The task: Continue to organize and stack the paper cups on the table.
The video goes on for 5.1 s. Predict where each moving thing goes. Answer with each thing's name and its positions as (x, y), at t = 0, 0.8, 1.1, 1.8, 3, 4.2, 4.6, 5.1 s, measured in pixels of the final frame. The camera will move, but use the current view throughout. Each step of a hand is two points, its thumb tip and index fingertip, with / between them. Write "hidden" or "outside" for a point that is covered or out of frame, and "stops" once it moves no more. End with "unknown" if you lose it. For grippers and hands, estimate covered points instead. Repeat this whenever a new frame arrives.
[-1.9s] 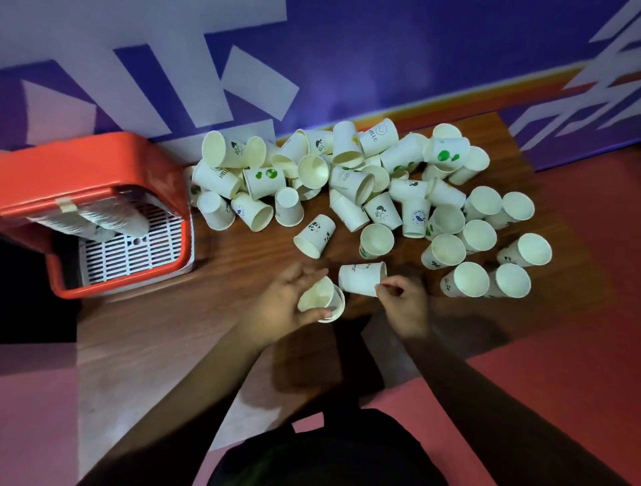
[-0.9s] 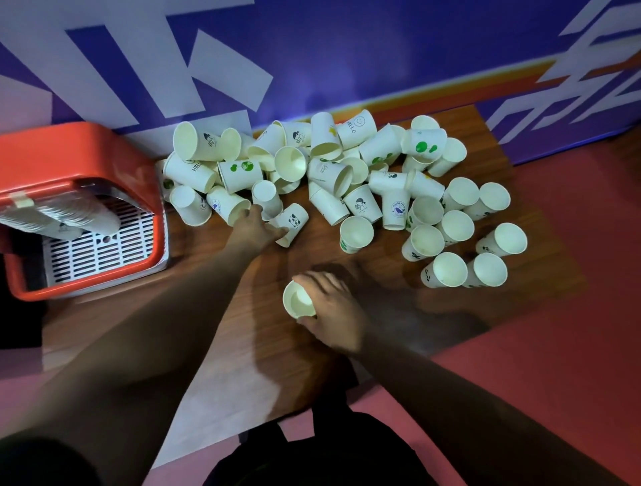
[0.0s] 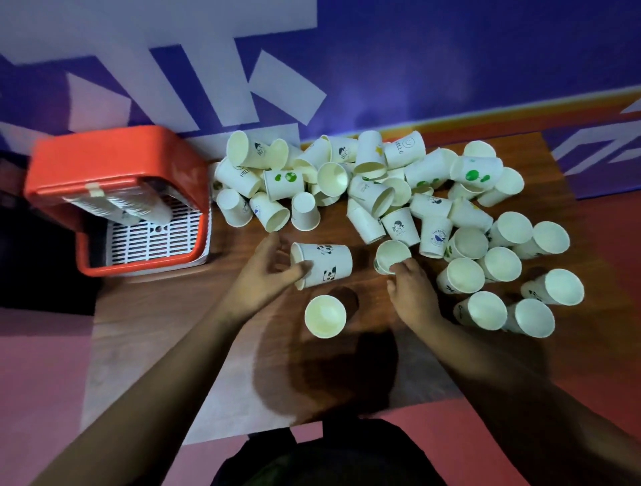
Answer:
paper cup with panda print: (322, 264) (338, 318) hidden hidden hidden hidden hidden hidden
paper cup with green print: (392, 258) (361, 273) (334, 298) hidden hidden hidden hidden hidden
paper cup with blue logo: (269, 211) (269, 211) (269, 211) (269, 211) (269, 240) (256, 280) (286, 302) (322, 317)
paper cup with dark cartoon print: (304, 211) (304, 211) (304, 211) (304, 211) (302, 229) (324, 304) (326, 320) hidden
paper cup with green print: (366, 221) (366, 221) (366, 221) (366, 221) (366, 221) (366, 221) (366, 221) (353, 335)
left hand: (312, 264)/(299, 251) (344, 321)/(330, 281) (296, 324)/(282, 292) (268, 239)/(254, 220) (272, 258)/(256, 235) (259, 281)/(241, 263) (299, 316)/(276, 270) (327, 339)/(317, 287)
right hand: (392, 284)/(395, 275) (367, 287)/(378, 290) (335, 311)/(333, 275) (324, 262)/(339, 238) (303, 228)/(308, 203) (325, 322)/(331, 276) (324, 356)/(338, 297) (342, 349)/(366, 331)

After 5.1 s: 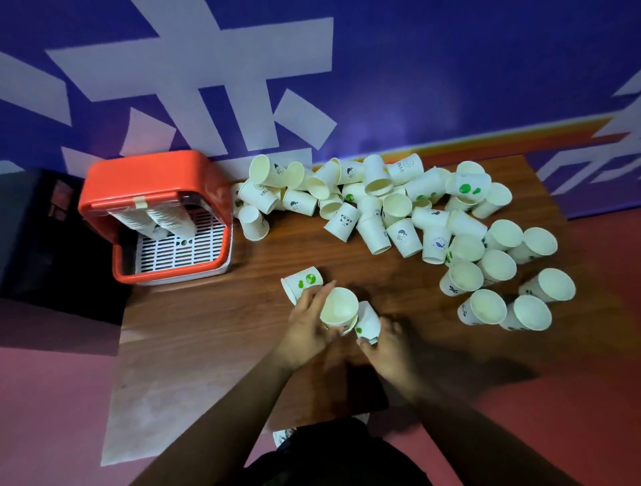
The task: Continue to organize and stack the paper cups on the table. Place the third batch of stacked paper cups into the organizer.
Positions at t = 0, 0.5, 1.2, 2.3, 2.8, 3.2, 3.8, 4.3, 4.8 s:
stack of white paper cups: (340, 319) (343, 314) (339, 315) (180, 232) (198, 227) (203, 230) (203, 226) (203, 217) (203, 216)
paper cup with green print: (368, 323) (402, 284) (350, 285) hidden hidden hidden hidden hidden hidden
left hand: (345, 327)/(334, 283) (348, 334)/(332, 290) (350, 314)/(335, 276) (170, 257)/(160, 230) (184, 244)/(179, 223) (185, 248)/(187, 227) (184, 251)/(189, 231) (187, 242)/(195, 218) (193, 242)/(191, 223)
right hand: (357, 343)/(377, 328) (401, 296)/(418, 278) (335, 287)/(334, 266) (174, 255)/(189, 225) (192, 246)/(206, 221) (197, 248)/(208, 228) (204, 244)/(214, 234) (200, 246)/(215, 221) (206, 236)/(217, 213)

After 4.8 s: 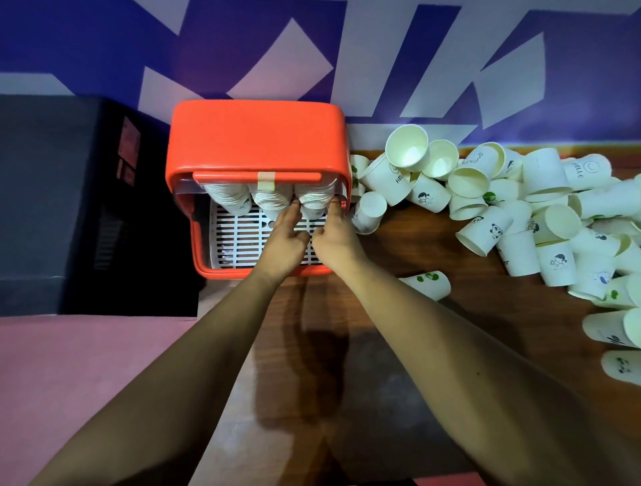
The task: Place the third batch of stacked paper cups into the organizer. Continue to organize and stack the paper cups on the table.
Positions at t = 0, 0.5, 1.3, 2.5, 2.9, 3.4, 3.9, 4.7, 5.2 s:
paper cup with green print: (428, 286) (420, 280) (450, 287) (479, 315) stops
paper cup with blue logo: (369, 212) (369, 212) (369, 212) (379, 226) (396, 251) (489, 295) (475, 306) hidden hidden
white paper cup with small lettering: (518, 253) (518, 253) (518, 253) (516, 267) (482, 291) hidden hidden hidden hidden
paper cup with HELLO smiley: (387, 180) (387, 180) (387, 180) (387, 180) (387, 180) (387, 180) (387, 180) (377, 248) (439, 262)
paper cup with panda print: (484, 230) (484, 230) (484, 230) (484, 230) (484, 230) (484, 230) (484, 230) (471, 232) (496, 239)
left hand: (302, 235)/(295, 204) (354, 273)/(365, 264) (446, 296)/(441, 288) (389, 230)/(374, 213) (415, 251)/(381, 224) (496, 319)/(469, 294) (402, 248)/(386, 222) (375, 259)/(374, 229) (446, 267)/(427, 255)
right hand: (323, 228)/(334, 197) (428, 269)/(443, 254) (463, 293)/(455, 292) (543, 284)/(555, 287) (492, 316)/(502, 299) (530, 302)/(525, 279) (477, 336)/(491, 291) (491, 248)/(474, 214) (491, 250)/(501, 226)

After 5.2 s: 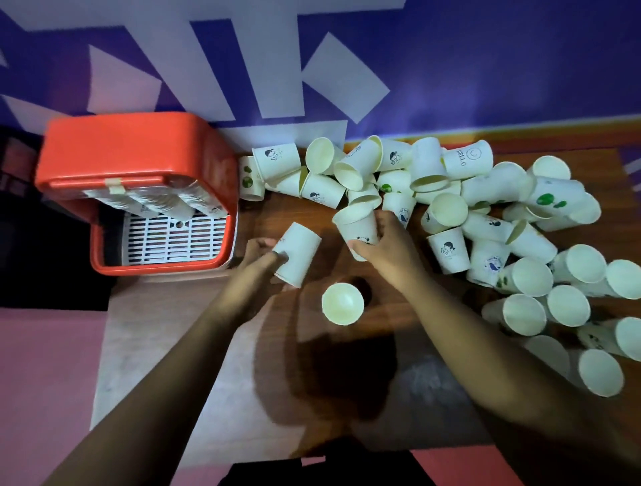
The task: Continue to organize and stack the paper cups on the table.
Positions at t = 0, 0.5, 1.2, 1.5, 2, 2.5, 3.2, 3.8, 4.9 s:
paper cup with green print: (343, 304) (343, 304) (343, 304) (344, 315) (360, 314) (356, 328) (356, 328) (356, 328) (348, 344)
paper cup with HELLO smiley: (294, 253) (358, 322) hidden hidden hidden hidden hidden hidden hidden
paper cup with panda print: (358, 229) (407, 272) (353, 310) (349, 319) hidden hidden hidden hidden hidden
white paper cup with black print: (544, 356) (544, 356) (544, 356) (544, 356) (544, 356) (570, 373) (558, 376) (432, 307) (355, 344)
white paper cup: (596, 372) (596, 372) (596, 372) (596, 372) (596, 372) (596, 372) (595, 366) (530, 361) (377, 327)
left hand: (287, 258)/(280, 247) (356, 327)/(352, 271) (343, 318)/(334, 274) (339, 337)/(333, 293) (388, 319)/(383, 298) (536, 372)/(520, 335) (540, 393)/(535, 338) (422, 321)/(413, 262) (351, 368)/(352, 326)
right hand: (348, 240)/(366, 217) (397, 275)/(417, 242) (347, 326)/(363, 273) (354, 329)/(361, 293) (463, 356)/(466, 331) (575, 376)/(559, 381) (589, 376)/(634, 368) (543, 378)/(557, 354) (368, 341)/(401, 298)

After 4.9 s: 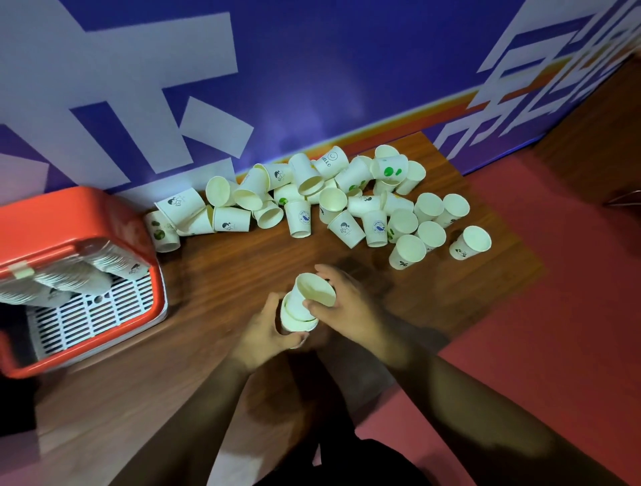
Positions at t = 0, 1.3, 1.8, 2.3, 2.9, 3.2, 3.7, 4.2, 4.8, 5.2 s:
paper cup with green print: (296, 321) (405, 297) (390, 305) (390, 305) (390, 305) (390, 305) (390, 305) (392, 310) stops
paper cup with black cafe lettering: (407, 252) (407, 252) (406, 251) (402, 241) (351, 252) (351, 265) (400, 291) (397, 306) hidden hidden
white paper cup with small lettering: (430, 236) (430, 236) (430, 235) (445, 240) (418, 280) (398, 294) hidden hidden hidden hidden
paper cup with panda print: (471, 243) (471, 243) (471, 243) (471, 243) (471, 243) (471, 243) (471, 243) (471, 243) (468, 242) (457, 250)
left hand: (305, 337)/(293, 304) (387, 277)/(388, 263) (408, 266)/(402, 243) (403, 252)/(393, 245) (357, 265)/(343, 269) (367, 274)/(338, 241) (415, 307)/(398, 270) (407, 328)/(401, 281) (429, 235)/(411, 218) (420, 235)/(404, 232)
right hand: (305, 302)/(318, 263) (422, 288)/(417, 270) (444, 245)/(442, 242) (455, 249)/(456, 249) (420, 292)/(419, 266) (396, 313)/(401, 268) (422, 285)/(414, 265) (411, 309)/(405, 289) (478, 251)/(486, 238) (474, 255)/(470, 253)

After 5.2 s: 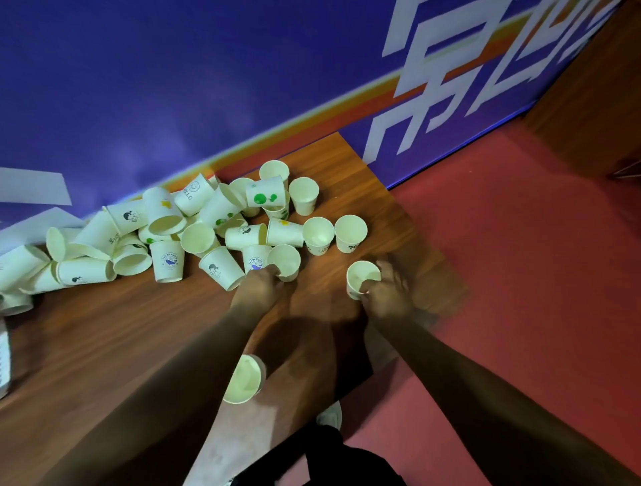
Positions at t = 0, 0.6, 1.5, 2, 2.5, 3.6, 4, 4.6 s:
paper cup with panda print: (363, 280) (252, 339) hidden hidden hidden hidden hidden hidden
white paper cup with green print: (283, 263) (185, 293) (207, 353) (253, 363) hidden hidden hidden hidden
paper cup with cartoon girl: (221, 268) (221, 268) (221, 268) (221, 268) (221, 268) (192, 291) (154, 324) (188, 370)
paper cup with blue logo: (255, 258) (255, 258) (255, 258) (255, 258) (255, 258) (243, 278) (222, 360) hidden
left hand: (288, 278)/(279, 272) (179, 309)/(174, 322) (168, 399)/(166, 346) (234, 409)/(231, 355) (214, 287)/(210, 295) (193, 296)/(184, 283) (154, 338)/(143, 307) (193, 400)/(177, 338)
right hand: (362, 294)/(362, 290) (245, 370)/(236, 319) (219, 371)/(237, 340) (244, 386)/(242, 354) (272, 281)/(281, 275) (239, 280)/(242, 255) (220, 386)/(222, 331) (239, 423)/(251, 350)

